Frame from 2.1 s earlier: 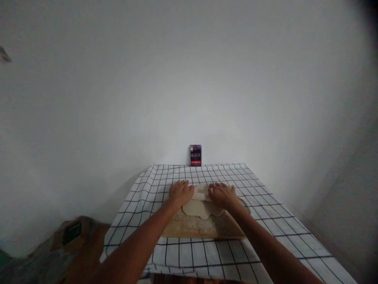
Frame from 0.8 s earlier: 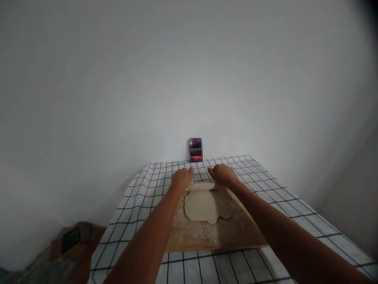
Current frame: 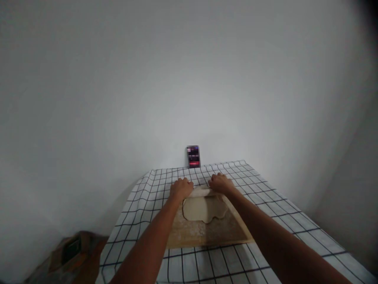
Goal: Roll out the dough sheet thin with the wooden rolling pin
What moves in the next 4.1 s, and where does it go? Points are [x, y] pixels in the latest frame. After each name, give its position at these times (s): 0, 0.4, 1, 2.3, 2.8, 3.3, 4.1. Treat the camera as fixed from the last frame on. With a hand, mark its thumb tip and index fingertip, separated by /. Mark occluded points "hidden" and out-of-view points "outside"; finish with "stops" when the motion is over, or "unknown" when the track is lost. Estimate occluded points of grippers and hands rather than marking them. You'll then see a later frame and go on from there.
wooden rolling pin: [201, 192] [204, 204] [205, 209] [206, 197] [205, 214] [206, 210] [206, 217]
left hand: [190, 182]/[188, 185] [192, 197]/[193, 194] [194, 204]/[195, 198] [192, 188]/[192, 190] [194, 210]/[193, 200] [197, 192]/[194, 186] [194, 200]/[197, 189]
right hand: [211, 181]/[213, 181] [217, 198]/[215, 196] [214, 203]/[215, 199] [214, 186]/[215, 191] [213, 214]/[219, 211] [211, 216]/[213, 205] [216, 232]/[211, 209]

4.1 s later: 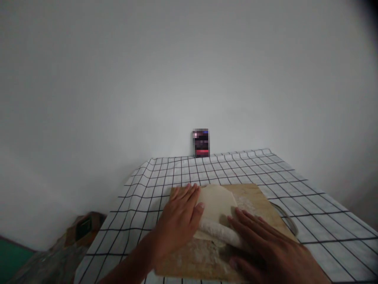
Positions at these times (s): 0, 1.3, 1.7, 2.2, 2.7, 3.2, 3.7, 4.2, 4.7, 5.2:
wooden rolling pin: [217, 232] [231, 217] [227, 219] [221, 227] [232, 211] [224, 218] [222, 259] [285, 252] [337, 240] [288, 225]
left hand: [200, 206]/[204, 189] [236, 171]/[229, 180] [226, 179]/[225, 180] [210, 192]/[209, 187] unknown
right hand: [233, 257]/[224, 221] [252, 238]/[242, 222] [246, 241]/[236, 222] [237, 247]/[233, 228] [253, 209]/[244, 204] [243, 228]/[240, 209] [249, 272]/[245, 255] outside/[321, 283] [360, 282]/outside [309, 255]/[326, 277]

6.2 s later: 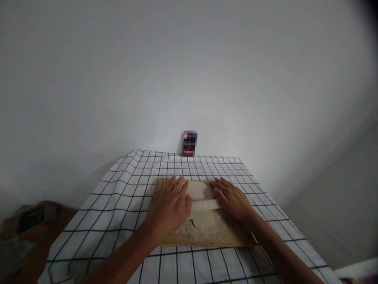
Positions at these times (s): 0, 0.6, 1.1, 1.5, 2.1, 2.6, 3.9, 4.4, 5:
wooden rolling pin: [204, 205] [205, 209] [207, 217] [206, 216] [206, 215] [203, 207] [209, 217] [208, 216] [204, 210]
left hand: [187, 196]/[188, 183] [192, 203]/[190, 189] [193, 215]/[193, 194] [194, 212]/[192, 193] [194, 209]/[192, 190] [191, 200]/[189, 185] [199, 219]/[195, 202] [198, 217]/[195, 201] [195, 206]/[191, 194]
right hand: [216, 188]/[210, 184] [218, 195]/[212, 188] [224, 214]/[216, 201] [220, 202]/[213, 195] [221, 205]/[214, 196] [215, 193]/[208, 186] unknown

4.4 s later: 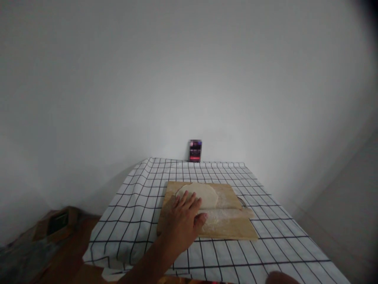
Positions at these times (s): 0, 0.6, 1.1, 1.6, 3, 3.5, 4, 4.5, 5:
wooden rolling pin: [214, 214] [211, 209] [205, 197] [207, 201] [210, 202] [209, 196] [203, 186] [203, 187] [207, 199]
left hand: [206, 214]/[203, 201] [203, 205]/[199, 195] [194, 180]/[192, 185] [198, 188]/[197, 185] [204, 193]/[198, 187] [200, 184]/[197, 187] [197, 167]/[193, 175] [197, 171]/[194, 178] [199, 189]/[200, 185]

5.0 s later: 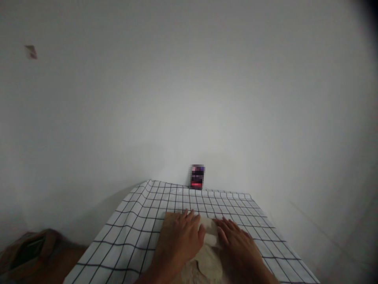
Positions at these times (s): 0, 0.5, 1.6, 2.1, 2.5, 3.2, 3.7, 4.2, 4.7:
wooden rolling pin: [210, 240] [213, 253] [227, 216] [230, 219] [230, 220] [232, 218] [233, 217] [234, 217] [237, 214]
pale dough sheet: [204, 245] [204, 245] [207, 242] [201, 229] [203, 233] [205, 233] [207, 231] [209, 231] [213, 229]
left hand: [202, 227]/[202, 220] [197, 229]/[200, 235] [202, 231]/[203, 228] [198, 203]/[191, 210] [197, 219]/[197, 216] [199, 215]/[192, 221] [201, 211]/[195, 219] [204, 212]/[194, 222] [203, 212]/[197, 219]
right hand: [225, 244]/[214, 231] [225, 262]/[223, 254] [213, 216]/[214, 218] [216, 218]/[216, 221] [216, 220]/[215, 220] [218, 217]/[219, 217] [220, 217]/[221, 220] [221, 217]/[226, 223] [224, 211]/[228, 217]

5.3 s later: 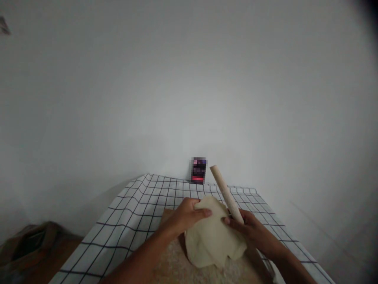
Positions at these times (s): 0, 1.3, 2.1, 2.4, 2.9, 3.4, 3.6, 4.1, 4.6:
wooden rolling pin: [237, 216] [235, 214] [211, 259] [208, 240] [207, 245] [207, 262] [207, 249] [203, 226] [206, 242]
pale dough sheet: [212, 234] [202, 243] [200, 239] stops
left hand: [215, 215]/[210, 215] [195, 211]/[189, 216] [199, 240]/[200, 229] [196, 211]/[195, 207] [194, 217]/[194, 206] [192, 245]/[195, 226] [192, 227]/[193, 214] [193, 197]/[191, 199] [190, 223]/[189, 210]
right hand: [224, 220]/[222, 224] [226, 215]/[233, 221] [215, 268]/[218, 258] [216, 223]/[212, 217] [221, 233]/[215, 221] [222, 259]/[215, 239] [218, 235]/[215, 223] [215, 207]/[211, 210] [222, 232]/[215, 222]

